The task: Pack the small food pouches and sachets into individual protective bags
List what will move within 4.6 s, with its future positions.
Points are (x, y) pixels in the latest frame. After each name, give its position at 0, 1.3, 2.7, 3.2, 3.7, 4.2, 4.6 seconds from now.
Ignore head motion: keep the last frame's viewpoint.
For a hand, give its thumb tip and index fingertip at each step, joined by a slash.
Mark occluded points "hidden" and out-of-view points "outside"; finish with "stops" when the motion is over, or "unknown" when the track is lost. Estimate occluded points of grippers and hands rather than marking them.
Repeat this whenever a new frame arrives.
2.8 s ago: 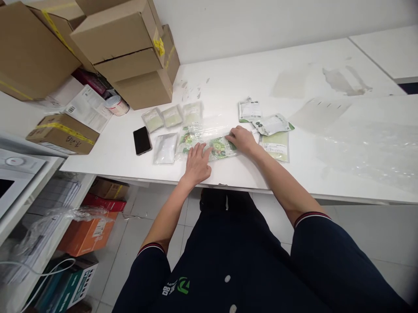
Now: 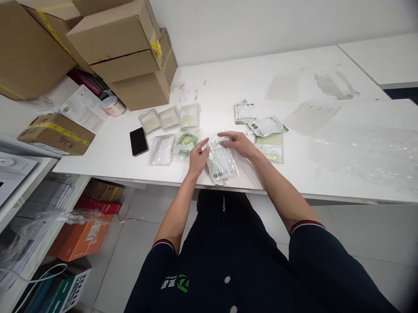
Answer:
green and white spout pouch: (221, 163) (205, 136) (209, 139) stops
clear plastic bag: (221, 160) (205, 136) (209, 139) stops
green and white spout pouch: (268, 127) (268, 127) (268, 127) (268, 127) (268, 127) (264, 126) (262, 119)
clear plastic bag: (312, 117) (312, 117) (227, 150) (231, 161) (232, 155) (228, 152) (228, 156)
left hand: (210, 146)/(208, 139) (216, 151)/(215, 140) (205, 149)/(206, 149) (215, 175)/(211, 167) (214, 185)/(221, 187) (211, 182)/(221, 177) (208, 184)/(212, 180)
right hand: (221, 144)/(216, 137) (211, 127)/(215, 124) (246, 145)/(245, 149) (244, 143)/(241, 148) (245, 116)/(245, 123) (266, 136)/(263, 127) (270, 128)/(263, 119)

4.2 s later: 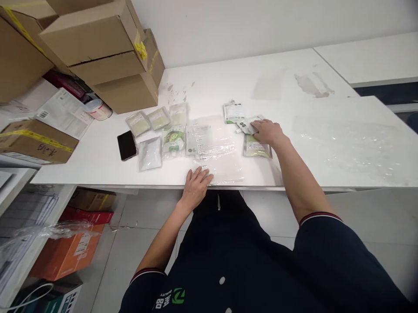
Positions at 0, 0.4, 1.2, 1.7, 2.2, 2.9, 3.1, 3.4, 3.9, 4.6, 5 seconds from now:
green and white spout pouch: (251, 125) (248, 119) (215, 173) (216, 173) (218, 167) (205, 155) (206, 155) (216, 177) (210, 158) (209, 161) (212, 161)
clear plastic bag: (219, 152) (219, 155) (213, 152) (214, 153) (215, 153) (204, 146) (204, 146) (220, 166) (213, 157) (212, 160) (213, 160)
left hand: (204, 183)/(213, 177) (201, 185)/(204, 180) (202, 186)/(203, 185) (202, 182)/(209, 177) (196, 171)/(201, 167) (180, 162)/(189, 149) (184, 162)/(194, 151) (200, 181)/(207, 173) (200, 156)/(196, 157) (199, 165)/(189, 159) (211, 153)/(205, 141)
right hand: (254, 135)/(251, 126) (257, 126)/(250, 118) (214, 186)/(210, 173) (232, 185)/(224, 172) (227, 165)/(221, 163) (209, 143)/(214, 141) (209, 144)/(214, 143) (231, 158)/(229, 154) (231, 154)/(230, 157) (223, 148)/(228, 149) (221, 146)/(226, 145)

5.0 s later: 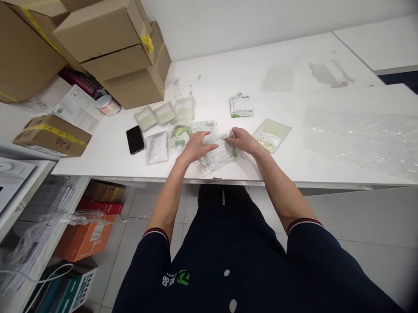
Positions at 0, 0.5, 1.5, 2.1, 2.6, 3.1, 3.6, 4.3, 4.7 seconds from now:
green and white spout pouch: (217, 155) (215, 151) (218, 154) (230, 147) (234, 142) (232, 138) stops
clear plastic bag: (218, 154) (216, 148) (218, 152) (230, 147) (234, 142) (232, 138) stops
pale green sachet with silver back: (270, 136) (270, 136) (270, 136) (270, 136) (270, 136) (270, 136) (265, 128) (309, 141) (289, 153)
clear bubble wrap sheet: (361, 140) (361, 140) (361, 140) (361, 140) (361, 140) (351, 126) (332, 127) (327, 126) (307, 138)
left hand: (216, 147)/(210, 134) (218, 135)/(213, 131) (213, 135)/(213, 133) (220, 133)/(224, 133) (234, 141)/(232, 133) (251, 142)/(254, 138) (258, 134)/(259, 133) (275, 150)/(279, 153) (269, 156)/(283, 156)
right hand: (226, 140)/(232, 139) (234, 134)/(239, 134) (228, 138)/(229, 139) (238, 130)/(236, 130) (254, 121)/(254, 116) (327, 129)/(324, 128) (271, 137)/(265, 135) (340, 138)/(339, 139) (311, 136)/(316, 131)

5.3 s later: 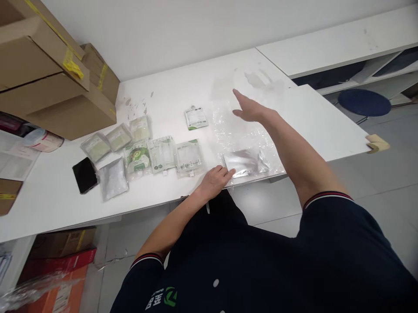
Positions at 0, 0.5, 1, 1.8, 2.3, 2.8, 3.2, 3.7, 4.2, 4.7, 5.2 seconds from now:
pale green sachet with silver back: (242, 163) (237, 167) (234, 148) (232, 145) (230, 142) (231, 140) (245, 144) (241, 154) (238, 158) (240, 150) (257, 130)
clear bubble wrap sheet: (243, 143) (246, 142) (240, 138) (240, 134) (237, 142) (234, 140) (247, 140) (243, 144) (237, 156) (240, 150) (257, 130)
left hand: (220, 174)/(233, 171) (219, 172)/(230, 170) (207, 155)/(208, 143) (215, 155)/(224, 146) (211, 141)/(213, 137) unknown
right hand: (234, 110)/(232, 94) (255, 178)/(242, 166) (243, 149)/(242, 147) (237, 152)/(233, 142) (246, 137)/(246, 133) (246, 130)/(247, 121) (256, 142)/(256, 136) (248, 143)/(251, 127) (246, 151)/(240, 138) (247, 143)/(243, 138) (265, 122)/(271, 114)

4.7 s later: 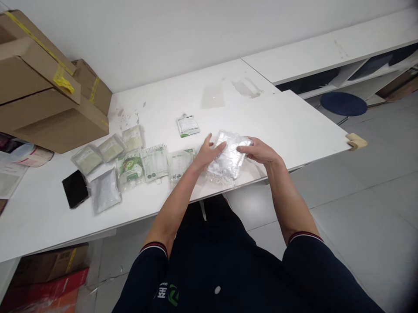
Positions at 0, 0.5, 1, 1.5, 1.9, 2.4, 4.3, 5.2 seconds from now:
pale green sachet with silver back: (228, 156) (246, 137) stops
clear bubble wrap sheet: (228, 156) (246, 137) stops
green and white spout pouch: (187, 126) (187, 126) (187, 126) (187, 126) (187, 126) (185, 126) (193, 143) (187, 134)
clear plastic bag: (212, 96) (212, 96) (207, 99) (184, 94) (172, 132) hidden (186, 127) (184, 127)
left hand: (225, 144)/(212, 134) (231, 171)/(232, 159) (228, 174)/(234, 168) (226, 176)/(234, 170) (169, 147)/(172, 145) unknown
right hand: (236, 149)/(232, 144) (253, 128)/(258, 121) (217, 101)/(216, 99) (192, 114)/(187, 110) (189, 142)/(189, 145) (183, 137)/(185, 128) unknown

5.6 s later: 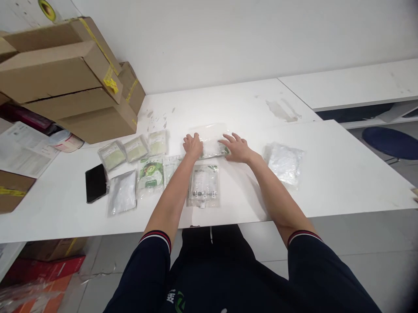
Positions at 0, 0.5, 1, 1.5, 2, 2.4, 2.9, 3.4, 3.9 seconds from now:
green and white spout pouch: (214, 149) (216, 153) (216, 146) (216, 146) (217, 148) (216, 144) (219, 151) (213, 158) (214, 162)
clear plastic bag: (212, 139) (213, 145) (216, 145) (217, 145) (218, 147) (218, 142) (219, 142) (213, 151) (214, 159)
left hand: (200, 142)/(198, 138) (206, 148)/(210, 150) (205, 144)/(201, 145) (206, 146)/(200, 144) (207, 146)/(204, 138) (225, 139)/(217, 138) (216, 135)/(210, 121) (210, 146)/(207, 131) (207, 152)/(202, 154)
right hand: (225, 156)/(218, 141) (231, 154)/(223, 154) (231, 142)/(234, 144) (232, 141)/(237, 141) (231, 140)/(236, 141) (233, 129)/(237, 128) (231, 132)/(229, 130) (222, 147)/(217, 131) (222, 150)/(221, 146)

